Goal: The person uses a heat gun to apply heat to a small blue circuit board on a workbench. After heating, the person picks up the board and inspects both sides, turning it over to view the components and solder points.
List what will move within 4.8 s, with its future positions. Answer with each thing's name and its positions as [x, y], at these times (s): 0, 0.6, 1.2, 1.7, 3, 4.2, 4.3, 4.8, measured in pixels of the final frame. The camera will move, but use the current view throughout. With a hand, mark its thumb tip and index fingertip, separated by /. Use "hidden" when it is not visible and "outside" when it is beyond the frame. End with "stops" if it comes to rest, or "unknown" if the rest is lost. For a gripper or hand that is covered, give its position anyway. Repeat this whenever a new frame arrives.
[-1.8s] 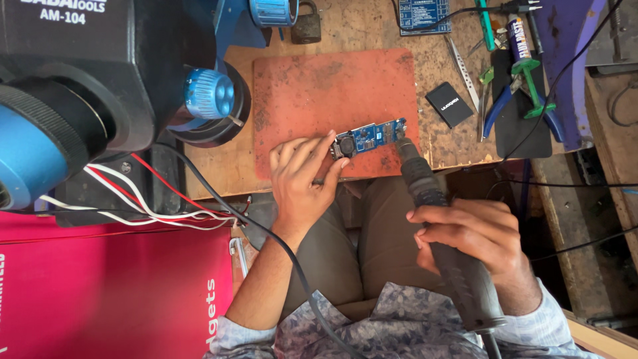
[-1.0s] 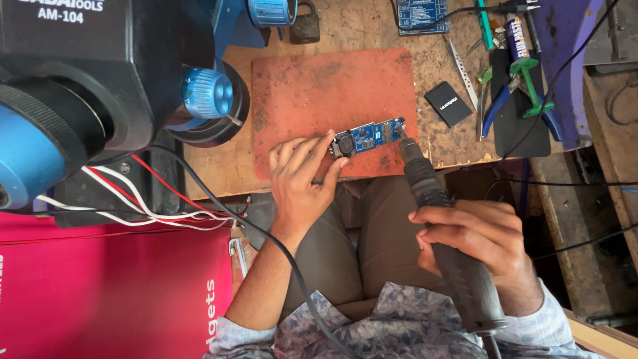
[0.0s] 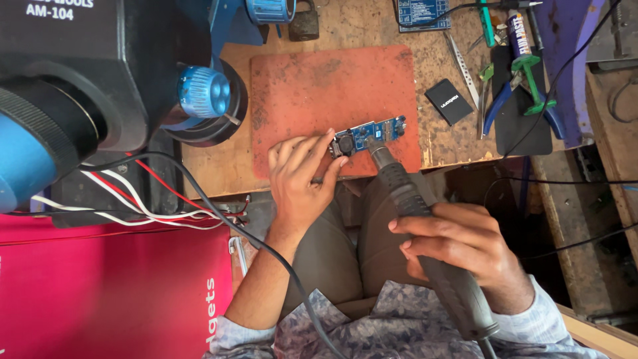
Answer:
black heat gun: [432, 242] [449, 242] [431, 246] [449, 244] [493, 224] [483, 219] [482, 220] [486, 226]
left hand: [343, 158]/[331, 130] [344, 158]/[331, 131] [344, 158]/[330, 130] [343, 158]/[330, 130] [396, 178]/[383, 126] [389, 177]/[361, 122] [389, 178]/[363, 126] [387, 186]/[363, 134]
right hand: [403, 248]/[415, 243] [414, 233]/[426, 229] [402, 255]/[414, 244] [416, 236]/[428, 230] [454, 217]/[474, 222] [451, 213]/[468, 207] [451, 208]/[469, 206] [449, 219]/[471, 219]

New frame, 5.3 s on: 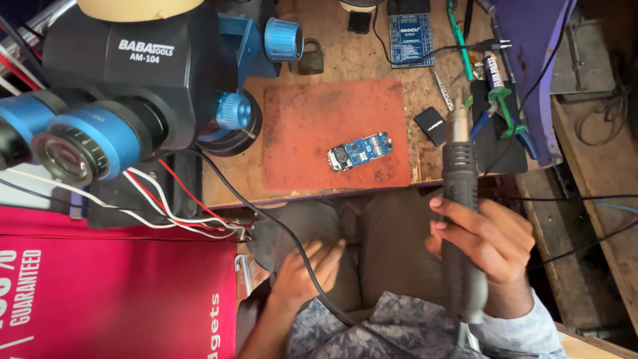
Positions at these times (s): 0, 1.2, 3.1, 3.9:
left hand: [330, 255]/[336, 240] outside [227, 217]/[165, 192] [348, 178]/[338, 143]
right hand: [432, 217]/[443, 223] [373, 237]/[401, 239] [399, 235]/[407, 205] [399, 235]/[403, 216]

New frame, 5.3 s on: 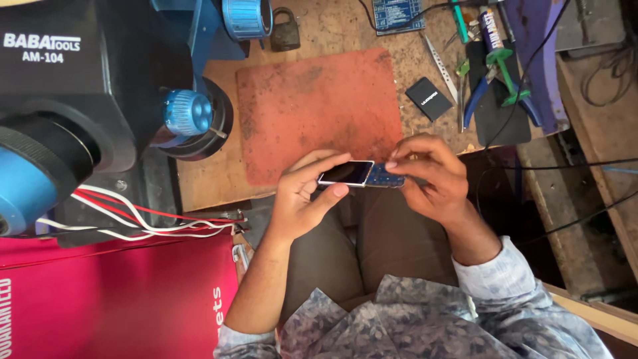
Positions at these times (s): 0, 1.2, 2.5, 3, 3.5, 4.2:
small blue phone circuit board with screen: [363, 175] [361, 201] [371, 203] stops
left hand: [347, 187]/[348, 155] [361, 230]/[316, 189] [375, 232]/[361, 177] [374, 229]/[359, 177] [372, 229]/[356, 180] [367, 229]/[344, 176]
right hand: [393, 170]/[391, 160] [438, 191]/[469, 149] [378, 228]/[387, 181] [381, 225]/[386, 175] [381, 227]/[385, 178] [385, 223]/[389, 175]

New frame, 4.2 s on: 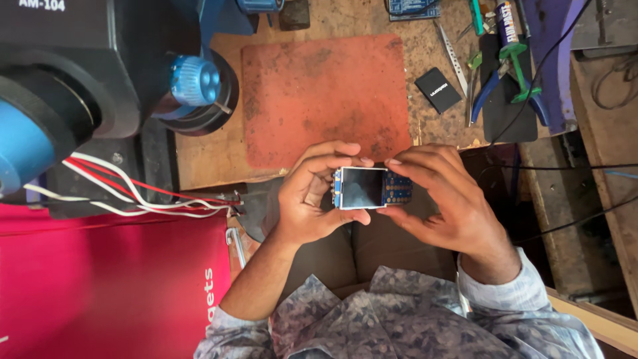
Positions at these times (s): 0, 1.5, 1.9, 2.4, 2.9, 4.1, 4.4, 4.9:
left hand: [367, 218]/[348, 162] [352, 208]/[328, 158] [354, 211]/[332, 158] stops
right hand: [385, 213]/[393, 164] [406, 192]/[424, 148] [401, 198]/[421, 149] [402, 197]/[422, 151] [401, 200]/[424, 153] [400, 206]/[438, 150] [402, 203]/[446, 157] [402, 206]/[452, 161]

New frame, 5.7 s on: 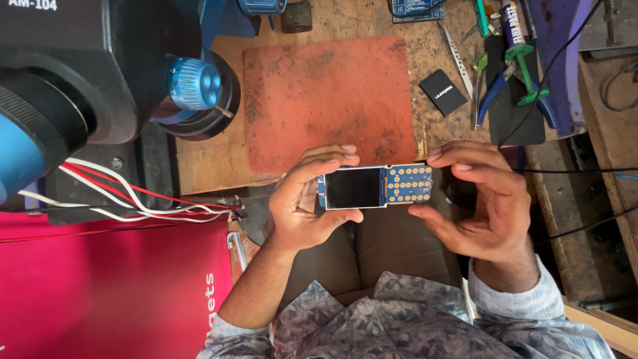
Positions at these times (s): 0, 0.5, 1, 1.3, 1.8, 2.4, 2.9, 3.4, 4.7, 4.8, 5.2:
left hand: [359, 220]/[337, 162] [364, 222]/[340, 167] [369, 218]/[344, 168] [368, 217]/[343, 166] [371, 223]/[347, 170] [369, 224]/[349, 169] [355, 219]/[332, 162] [358, 220]/[334, 165] [359, 223]/[336, 165] [360, 222]/[337, 168] [361, 228]/[337, 171]
right hand: [409, 209]/[463, 165] [414, 200]/[460, 168] [414, 200]/[463, 173] [413, 200]/[458, 166] [394, 217]/[418, 145] [396, 218]/[419, 159] [411, 203]/[436, 164] [415, 202]/[432, 159] [407, 206]/[430, 160] [408, 205]/[431, 161] [407, 211]/[434, 168]

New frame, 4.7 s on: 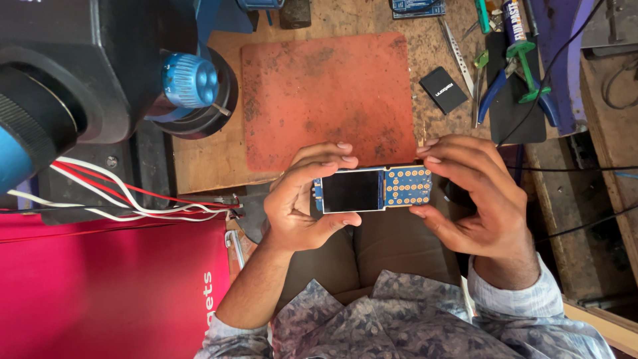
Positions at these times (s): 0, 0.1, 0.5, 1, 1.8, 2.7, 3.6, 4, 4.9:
small blue phone circuit board with screen: [373, 189] [375, 190] [376, 195] [375, 196] [366, 186] [370, 186] [362, 183] [364, 184] [374, 182]
left hand: [359, 223]/[336, 164] [360, 222]/[336, 167] [361, 228]/[337, 170] [362, 228]/[337, 169] [355, 220]/[327, 160] [361, 219]/[335, 162] [351, 215]/[326, 154] [352, 216]/[329, 156] [363, 214]/[340, 155]
right hand: [408, 205]/[431, 159] [409, 204]/[432, 160] [407, 211]/[435, 167] [408, 214]/[434, 167] [409, 250]/[404, 173] [446, 188]/[458, 189] [454, 230]/[444, 187] [476, 172]/[487, 183] [423, 257]/[446, 184]

